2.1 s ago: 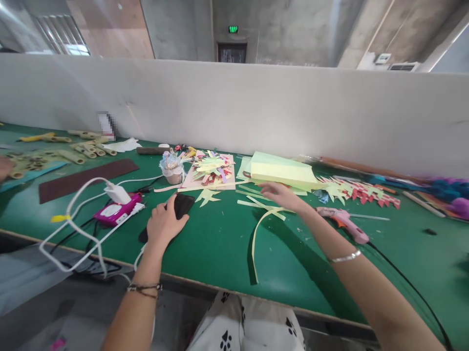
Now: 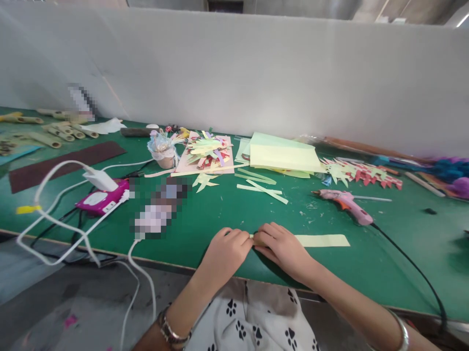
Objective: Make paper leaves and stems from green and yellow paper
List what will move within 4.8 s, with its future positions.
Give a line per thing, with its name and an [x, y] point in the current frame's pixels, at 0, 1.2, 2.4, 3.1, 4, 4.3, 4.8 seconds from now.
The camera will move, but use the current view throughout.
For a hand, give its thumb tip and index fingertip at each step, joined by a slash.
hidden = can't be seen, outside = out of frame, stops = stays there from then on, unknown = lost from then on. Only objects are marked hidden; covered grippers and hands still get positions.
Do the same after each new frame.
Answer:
long pale yellow-green paper strip: [289, 241] [279, 236] [280, 235] [279, 235] [283, 234] stops
left hand: [243, 243]/[248, 249] [240, 240]/[236, 247] [235, 237]/[230, 244] [231, 238]/[230, 240] [261, 277]/[253, 242] [265, 282]/[256, 242] [270, 286]/[260, 239]
right hand: [256, 245]/[258, 246] [254, 240]/[253, 243] [253, 236]/[260, 240] [253, 236]/[261, 238] [252, 235]/[260, 237] [259, 236]/[264, 238] [272, 232]/[279, 237]

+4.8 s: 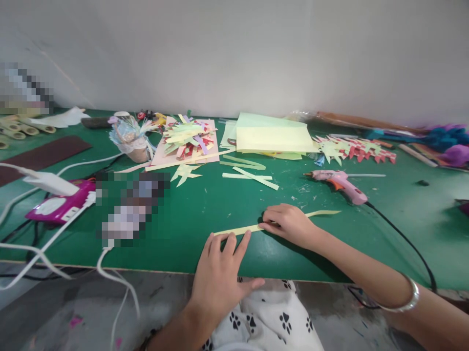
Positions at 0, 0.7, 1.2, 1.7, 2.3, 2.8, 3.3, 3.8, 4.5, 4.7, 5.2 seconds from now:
long pale yellow-green paper strip: [275, 223] [267, 226] [270, 227] [266, 228] stops
left hand: [261, 280]/[249, 232] [263, 280]/[246, 234] [265, 281]/[252, 234] [266, 280]/[249, 230] [265, 279]/[253, 231] [271, 278]/[254, 233] [279, 282]/[263, 229] [280, 275]/[262, 229] [275, 275]/[262, 228] stops
right hand: [260, 224]/[269, 227] [270, 227]/[273, 229] [274, 228]/[279, 235] [269, 223]/[280, 231] [272, 223]/[283, 229] [284, 222]/[289, 227] [288, 222]/[293, 227] [298, 222]/[307, 228] [305, 219]/[316, 226] [309, 220]/[317, 225] [318, 216]/[329, 223]

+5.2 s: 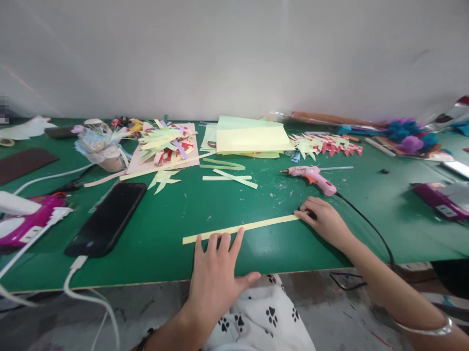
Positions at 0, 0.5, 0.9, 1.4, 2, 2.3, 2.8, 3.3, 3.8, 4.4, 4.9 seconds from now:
long pale yellow-green paper strip: [246, 227] [248, 226] [247, 227] [246, 228] [266, 225] [266, 224] [262, 220] [238, 220] [220, 221] [184, 244] [195, 239]
left hand: [254, 271]/[241, 228] [253, 270]/[242, 229] [253, 272]/[239, 232] [208, 280]/[203, 241] [225, 230]/[222, 224] [223, 223]/[219, 229] [233, 223]/[221, 234] [214, 229]/[210, 250] [189, 234]/[182, 258] [219, 235]/[219, 235] [214, 226]/[209, 237]
right hand: [294, 212]/[304, 217] [314, 214]/[302, 193] [254, 265]/[247, 228] unknown

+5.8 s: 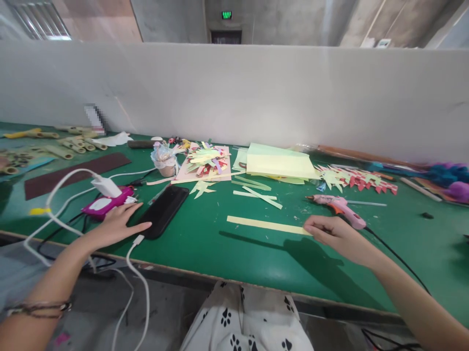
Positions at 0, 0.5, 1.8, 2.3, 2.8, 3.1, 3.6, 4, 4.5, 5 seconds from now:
long pale yellow-green paper strip: [273, 226] [274, 231] [240, 242] [230, 244] [279, 232] [250, 243] [268, 246] [240, 240] [233, 239] [226, 248]
left hand: [147, 220]/[139, 204] [147, 218]/[140, 204] [207, 244]/[210, 219] [251, 238]/[245, 249] [208, 220]/[209, 227] [268, 242]/[258, 247] [269, 244]/[256, 257] [233, 237]/[228, 253] [258, 243]/[254, 247] [260, 249]/[249, 259]
right hand: [305, 226]/[314, 240] [307, 232]/[314, 245] [277, 241]/[281, 252] [265, 242]/[268, 253] [310, 237]/[314, 248] [282, 240]/[283, 248] [287, 244]/[285, 252] [325, 231]/[324, 238] [268, 246]/[275, 256] [267, 255]/[276, 271]

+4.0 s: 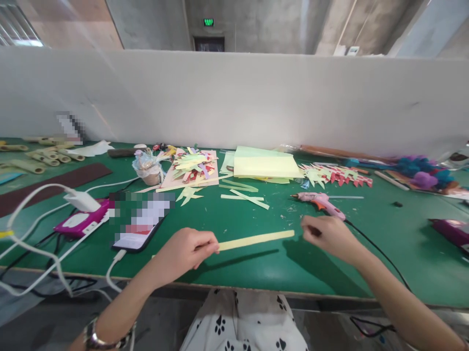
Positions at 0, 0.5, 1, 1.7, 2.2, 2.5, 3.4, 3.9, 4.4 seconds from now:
long pale yellow-green paper strip: [226, 246] [219, 246] [212, 255] [255, 232] [236, 246] [245, 248] [219, 256] [220, 255] [249, 243]
left hand: [218, 244]/[215, 261] [242, 247]/[240, 251] [245, 253]/[235, 264] [179, 217]/[177, 229] [249, 247]/[240, 260] [249, 247]/[239, 265] [236, 252]/[233, 267] [235, 249]/[233, 259] [174, 230]/[172, 240]
right hand: [308, 228]/[308, 236] [254, 249]/[262, 258] [253, 258]/[262, 274] [292, 238]/[305, 254] [258, 245]/[262, 255] [262, 244]/[263, 253] [263, 248]/[272, 262] [254, 249]/[264, 263] [306, 238]/[321, 253]

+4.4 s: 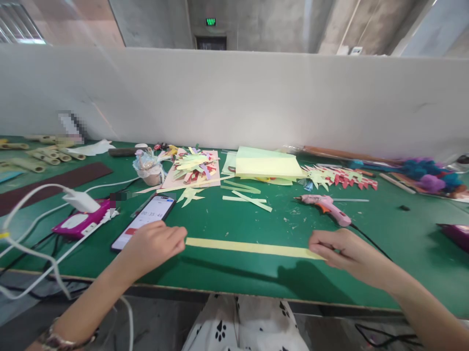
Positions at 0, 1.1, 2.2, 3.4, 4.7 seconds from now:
long pale yellow-green paper strip: [253, 249] [256, 254] [243, 259] [265, 263] [264, 274]
left hand: [175, 233]/[172, 244] [256, 253]/[245, 274] [237, 251]/[233, 263] [256, 213]/[259, 215] [253, 200]/[252, 207]
right hand: [312, 244]/[328, 261] [275, 251]/[273, 260] [262, 256]/[271, 267] [259, 207]/[262, 201] [256, 199]/[259, 202]

